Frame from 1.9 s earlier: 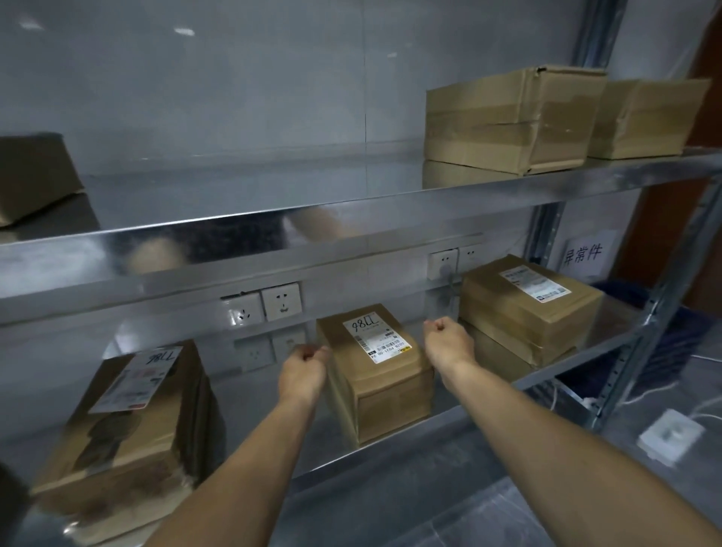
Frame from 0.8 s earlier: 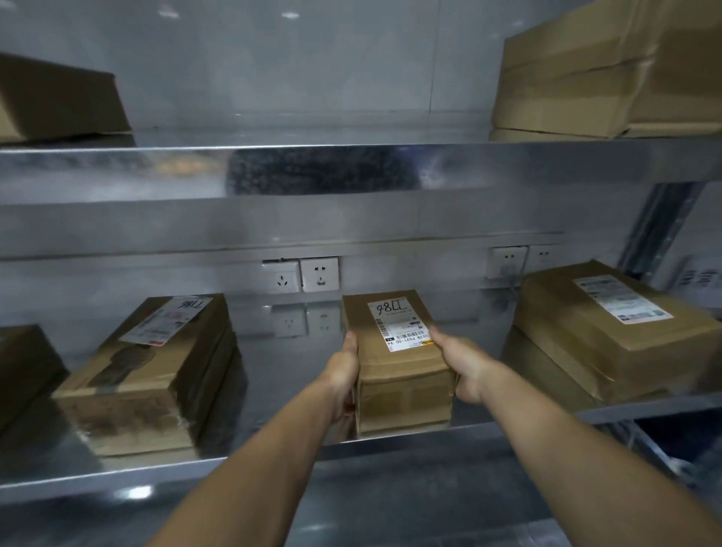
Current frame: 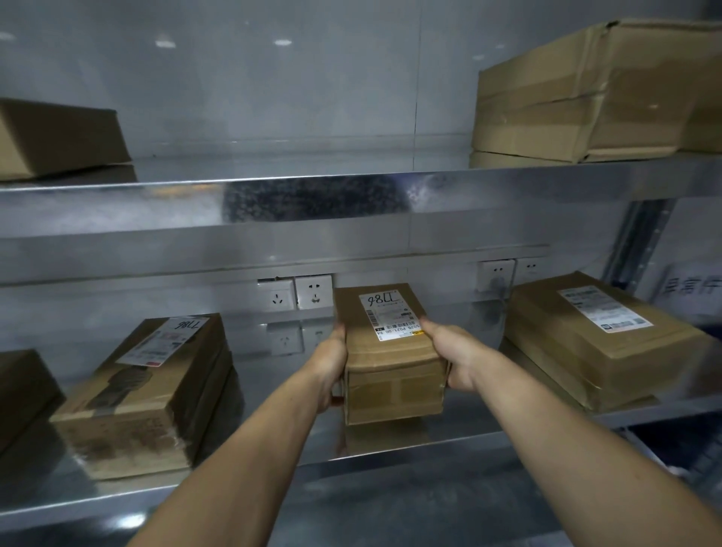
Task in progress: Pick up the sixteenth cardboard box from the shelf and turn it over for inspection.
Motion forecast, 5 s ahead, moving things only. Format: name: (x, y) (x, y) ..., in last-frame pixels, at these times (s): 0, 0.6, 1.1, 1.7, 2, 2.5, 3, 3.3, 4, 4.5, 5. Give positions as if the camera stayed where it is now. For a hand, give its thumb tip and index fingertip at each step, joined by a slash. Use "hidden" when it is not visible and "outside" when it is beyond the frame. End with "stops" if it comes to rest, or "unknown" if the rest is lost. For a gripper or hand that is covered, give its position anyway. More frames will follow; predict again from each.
small cardboard box with label marked 7786: (387, 352) (376, 346) (377, 360) (373, 366) (366, 351) (370, 359) (370, 357) (370, 357) (368, 339) (370, 356) (370, 363)
left hand: (346, 317)/(367, 345) (318, 325)/(331, 324) (326, 317)/(332, 321) (322, 324)/(335, 323) (313, 328)/(322, 324) (307, 315)/(330, 325) (319, 346)/(328, 338) (317, 334)/(329, 333) (312, 331)/(333, 343) (331, 321)/(335, 323) (332, 326)/(337, 327)
right hand: (416, 318)/(405, 339) (426, 319)/(410, 336) (415, 318)/(402, 341) (411, 330)/(399, 340) (418, 321)/(408, 327) (426, 306)/(411, 315) (407, 337)/(418, 331) (406, 336)/(414, 330) (423, 346)/(410, 323) (404, 320)/(385, 349) (405, 328)/(384, 357)

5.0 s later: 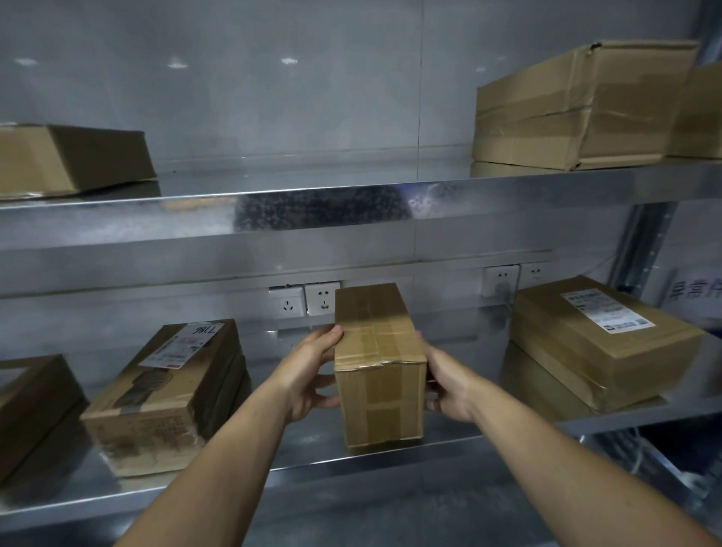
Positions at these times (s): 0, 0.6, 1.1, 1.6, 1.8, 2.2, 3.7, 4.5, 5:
small cardboard box with label marked 7786: (379, 363) (371, 356) (366, 354) (367, 353) (369, 353) (368, 353) (368, 353) (373, 344) (367, 360)
left hand: (343, 328)/(347, 330) (323, 327)/(336, 326) (326, 317)/(340, 322) (331, 325)/(347, 332) (331, 331)/(350, 334) (330, 332)/(348, 337) (328, 338)/(342, 346) (316, 345)/(330, 346) (326, 352)/(328, 348)
right hand: (412, 330)/(393, 358) (404, 331)/(391, 347) (406, 330)/(398, 335) (405, 320)/(398, 329) (406, 321)/(398, 330) (407, 324)/(399, 336) (413, 321)/(400, 332) (426, 343)/(407, 344) (414, 360)/(398, 360)

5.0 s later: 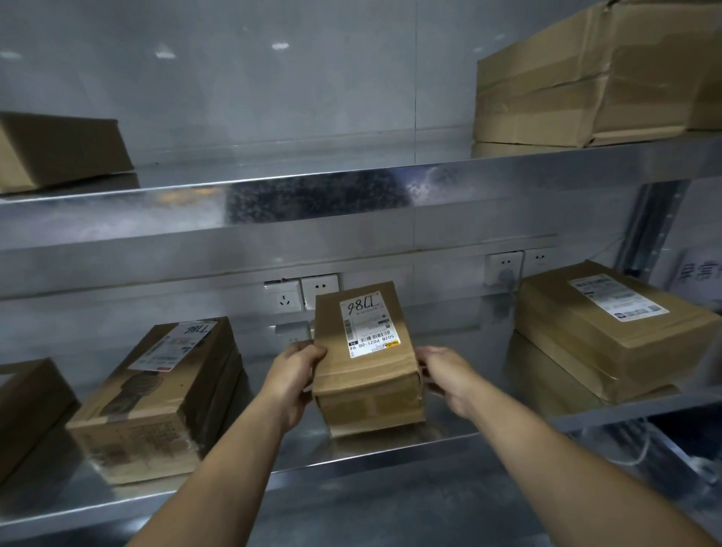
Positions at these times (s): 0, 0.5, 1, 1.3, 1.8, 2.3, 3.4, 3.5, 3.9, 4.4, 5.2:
small cardboard box with label marked 7786: (367, 356) (377, 378) (376, 377) (376, 376) (376, 377) (378, 377) (363, 347) (364, 353) (362, 358) (363, 357) (361, 349)
left hand: (323, 349)/(325, 345) (340, 355)/(335, 358) (343, 350)/(342, 364) (345, 353)/(341, 364) (344, 356)/(341, 358) (344, 350)/(340, 360) (314, 292)/(335, 321) (322, 299)/(336, 325) (327, 312)/(331, 327) (326, 316)/(325, 326) (322, 310)/(324, 321)
right hand: (415, 355)/(398, 356) (397, 348)/(399, 362) (391, 347)/(397, 364) (391, 348)/(398, 362) (392, 354)/(399, 363) (391, 347)/(397, 363) (398, 284)/(390, 309) (394, 293)/(387, 315) (384, 307)/(388, 328) (383, 310)/(392, 327) (384, 303)/(389, 323)

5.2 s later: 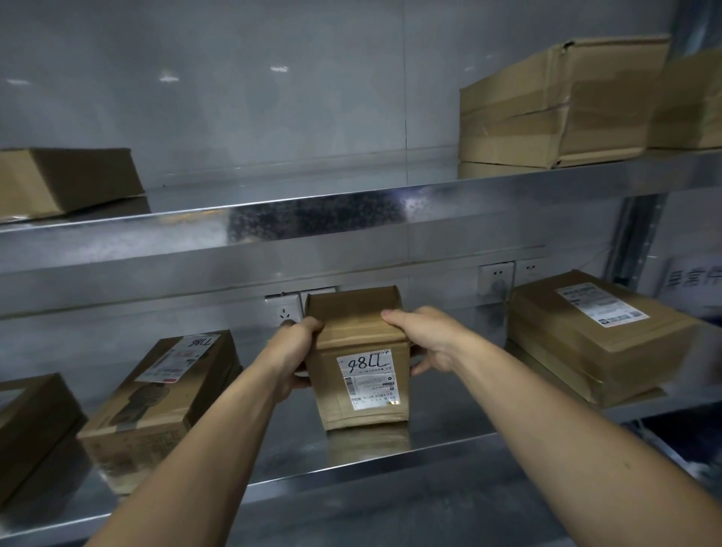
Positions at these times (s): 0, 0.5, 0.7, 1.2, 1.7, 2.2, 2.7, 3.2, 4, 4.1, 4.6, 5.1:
small cardboard box with label marked 7786: (358, 358) (353, 337) (355, 355) (366, 386) (365, 389) (366, 389) (370, 373) (350, 372) (351, 389) stops
left hand: (320, 321)/(322, 332) (318, 334)/(319, 329) (311, 324)/(326, 342) (340, 371)/(337, 376) (338, 375)/(336, 377) (335, 377)/(335, 377) (324, 348)/(334, 362) (311, 351)/(318, 358) (326, 354)/(324, 353) stops
right hand: (378, 313)/(383, 332) (395, 298)/(385, 318) (397, 308)/(388, 332) (374, 357)/(393, 364) (380, 366)/(391, 370) (379, 368)/(388, 374) (391, 335)/(400, 362) (390, 362)/(387, 344) (358, 351)/(361, 369) (355, 351)/(362, 367) (356, 356)/(364, 368) (358, 349)/(364, 365)

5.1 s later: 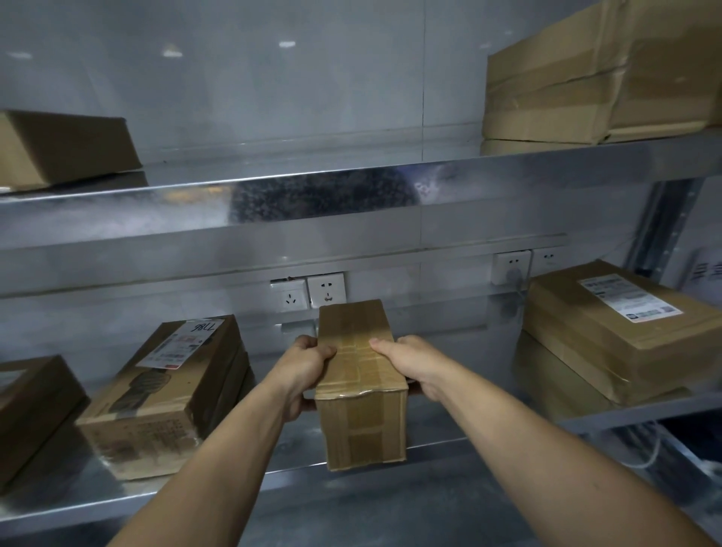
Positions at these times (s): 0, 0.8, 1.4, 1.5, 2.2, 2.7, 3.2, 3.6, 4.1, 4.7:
small cardboard box with label marked 7786: (360, 382) (349, 360) (355, 362) (355, 363) (356, 366) (353, 343) (353, 340) (361, 372) stops
left hand: (332, 345)/(331, 345) (295, 291)/(322, 315) (326, 312)/(338, 329) (326, 315)/(334, 330) (324, 320)/(332, 330) (317, 310)/(328, 320) (303, 295)/(322, 308) (320, 317)/(333, 335) (338, 351)/(334, 352) (336, 352)/(335, 350)
right hand: (367, 340)/(373, 355) (402, 285)/(390, 306) (374, 303)/(382, 318) (374, 307)/(381, 319) (374, 314)/(378, 321) (370, 308)/(377, 311) (393, 285)/(381, 300) (378, 304)/(367, 333) (369, 343)/(376, 341) (368, 346)/(375, 340)

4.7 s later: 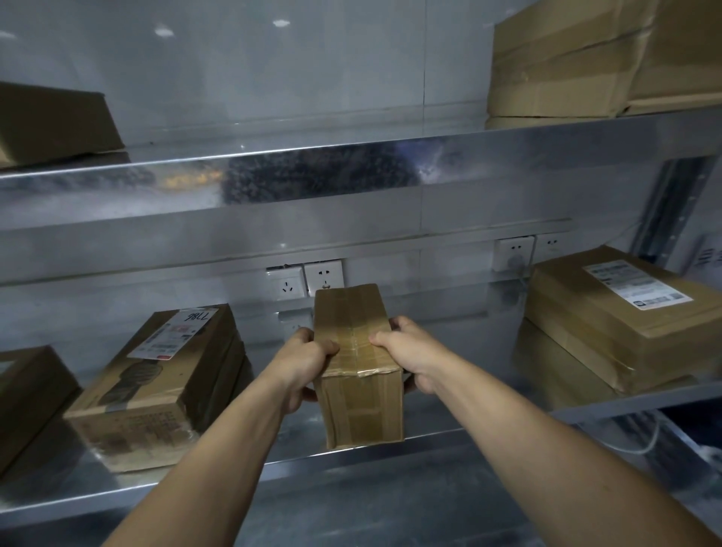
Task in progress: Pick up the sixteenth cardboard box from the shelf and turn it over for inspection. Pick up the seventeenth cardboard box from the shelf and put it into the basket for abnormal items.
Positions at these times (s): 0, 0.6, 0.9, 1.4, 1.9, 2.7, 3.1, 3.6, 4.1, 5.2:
small cardboard box with label marked 7786: (358, 364) (370, 361) (367, 360) (357, 370) (348, 370) (349, 371) (347, 370) (326, 365) stops
left hand: (333, 341)/(332, 339) (314, 351)/(329, 368) (320, 357)/(336, 370) (312, 345)/(309, 354) (321, 345)/(306, 345) (323, 345)/(304, 347) (311, 344)/(297, 353) (398, 292)/(402, 296) (635, 294)/(652, 310) (628, 302)/(590, 306)
right hand: (366, 335)/(374, 329) (399, 330)/(390, 331) (412, 338)/(404, 329) (399, 338)/(385, 358) (382, 338)/(365, 354) (378, 333)/(368, 354) (377, 332)/(371, 353) (486, 322)/(485, 334) outside outside/(717, 286)

